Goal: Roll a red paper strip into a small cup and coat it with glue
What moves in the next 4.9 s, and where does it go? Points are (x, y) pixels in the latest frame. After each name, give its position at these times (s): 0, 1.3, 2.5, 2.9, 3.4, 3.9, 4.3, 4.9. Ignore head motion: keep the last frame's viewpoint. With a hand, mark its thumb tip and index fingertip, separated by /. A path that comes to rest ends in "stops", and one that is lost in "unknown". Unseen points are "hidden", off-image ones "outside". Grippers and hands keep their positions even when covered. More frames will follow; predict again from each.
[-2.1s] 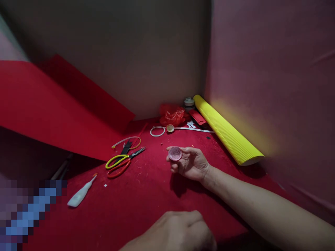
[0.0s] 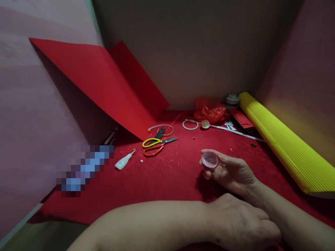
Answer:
left hand: (268, 245)/(267, 241) (270, 244)/(269, 241) (271, 241)/(269, 241) (268, 240)/(265, 238) stops

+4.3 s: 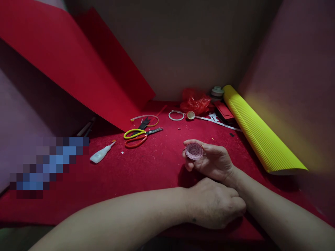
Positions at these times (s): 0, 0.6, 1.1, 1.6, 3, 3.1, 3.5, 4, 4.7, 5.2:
small red paper cup: (194, 151) (194, 150) (193, 151) (192, 151) (202, 141) (203, 137) (201, 137) (186, 135) (199, 130) (206, 127)
red and yellow scissors: (141, 135) (141, 135) (141, 135) (141, 135) (141, 135) (141, 135) (145, 133) (159, 141) (164, 143) (140, 130)
left hand: (235, 215)/(234, 215) (236, 214)/(234, 215) (237, 214)/(235, 213) (238, 217)/(238, 216) (238, 213)/(238, 216) (217, 196)/(215, 199) (147, 135)/(142, 133) (154, 147)/(151, 148) (154, 146)/(154, 146) (141, 134)/(133, 131)
right hand: (203, 148)/(187, 144) (203, 148)/(188, 144) (203, 147)/(187, 143) (201, 147)/(187, 142) (211, 139)/(195, 134) (211, 136)/(198, 131) (208, 135)/(198, 131) (194, 132)/(188, 132) (205, 129)/(202, 125) (206, 130)/(208, 121)

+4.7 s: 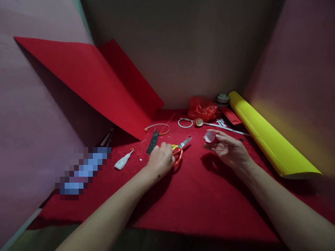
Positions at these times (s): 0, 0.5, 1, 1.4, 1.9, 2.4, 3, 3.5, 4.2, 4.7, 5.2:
small red paper cup: (210, 137) (216, 133) (217, 135) (221, 141) stops
red and yellow scissors: (178, 149) (156, 138) (156, 138) (152, 133) (170, 140) (181, 145) (179, 144) stops
black rectangular strip: (152, 142) (153, 142) (154, 143) (155, 143) (178, 150) (193, 162) (190, 163) (192, 162) (193, 160) (192, 159) (193, 157)
left hand: (170, 153)/(169, 152) (156, 142)/(149, 139) (156, 141)/(151, 143) (156, 140)/(149, 139) (180, 148)/(172, 147) (191, 153)/(183, 154) (189, 153)/(180, 151) (186, 152)/(180, 151) stops
right hand: (217, 136)/(213, 132) (216, 136)/(217, 127) (217, 137)/(219, 130) (218, 139)/(220, 133) (204, 143)/(204, 139) (193, 156)/(194, 161) (192, 165)/(192, 166) (194, 165)/(194, 166) (194, 161)/(194, 163) (192, 161)/(193, 158) (192, 157)/(193, 157)

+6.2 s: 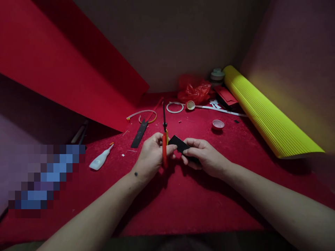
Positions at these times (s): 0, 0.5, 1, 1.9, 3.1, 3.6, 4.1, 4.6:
red and yellow scissors: (165, 138) (166, 137) (165, 137) (163, 137) (159, 135) (160, 135) (159, 135) (161, 136)
black rectangular strip: (183, 149) (183, 150) (185, 149) (191, 142) (184, 143) (184, 142) (186, 140) (189, 140)
right hand: (183, 153)/(182, 152) (185, 155)/(183, 152) (182, 147)/(182, 150) (191, 135)/(188, 141) (190, 144)/(193, 143) (190, 142)/(193, 142) (186, 146)/(188, 147) (183, 149)/(187, 155)

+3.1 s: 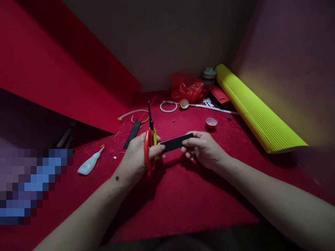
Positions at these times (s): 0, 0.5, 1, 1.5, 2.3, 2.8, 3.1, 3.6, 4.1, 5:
red and yellow scissors: (152, 135) (152, 135) (151, 135) (154, 136) (158, 138) (161, 140) (161, 140) (161, 140) (160, 140) (158, 138)
black rectangular strip: (177, 142) (177, 142) (179, 140) (182, 139) (182, 139) (174, 136) (175, 136) (176, 139) (179, 142) (178, 145)
left hand: (169, 145)/(161, 142) (168, 146)/(162, 141) (168, 145)/(161, 140) (170, 146)/(164, 143) (174, 148)/(170, 144) (177, 153)/(175, 152) (177, 154)/(173, 150) (174, 154)/(172, 149) (170, 156)/(169, 151) (172, 150)/(167, 145)
right hand: (184, 144)/(186, 142) (183, 142)/(186, 142) (179, 145)/(181, 147) (176, 148)/(180, 154) (175, 151)/(173, 153) (176, 150)/(179, 150) (176, 150)/(179, 151) (176, 150)/(176, 151) (179, 144)/(182, 147) (180, 148)/(181, 150)

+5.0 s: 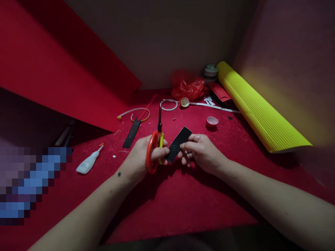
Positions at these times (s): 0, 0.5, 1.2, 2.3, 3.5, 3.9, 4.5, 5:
red and yellow scissors: (158, 137) (155, 137) (155, 136) (156, 137) (157, 138) (157, 138) (153, 134) (151, 134)
black rectangular strip: (178, 144) (178, 144) (179, 145) (178, 141) (176, 141) (177, 142) (180, 143) (176, 152)
left hand: (172, 149)/(167, 144) (171, 147)/(165, 143) (170, 147)/(165, 144) (173, 149)/(169, 144) (173, 151)/(168, 145) (172, 150)/(168, 145) (172, 145)/(165, 144) (166, 146)/(162, 143)
right hand: (180, 147)/(181, 149) (180, 149)/(180, 153) (179, 150)/(179, 154) (176, 152)/(173, 153) (177, 152)/(175, 153) (177, 150)/(176, 152) (181, 144)/(182, 143) (178, 161)/(179, 159)

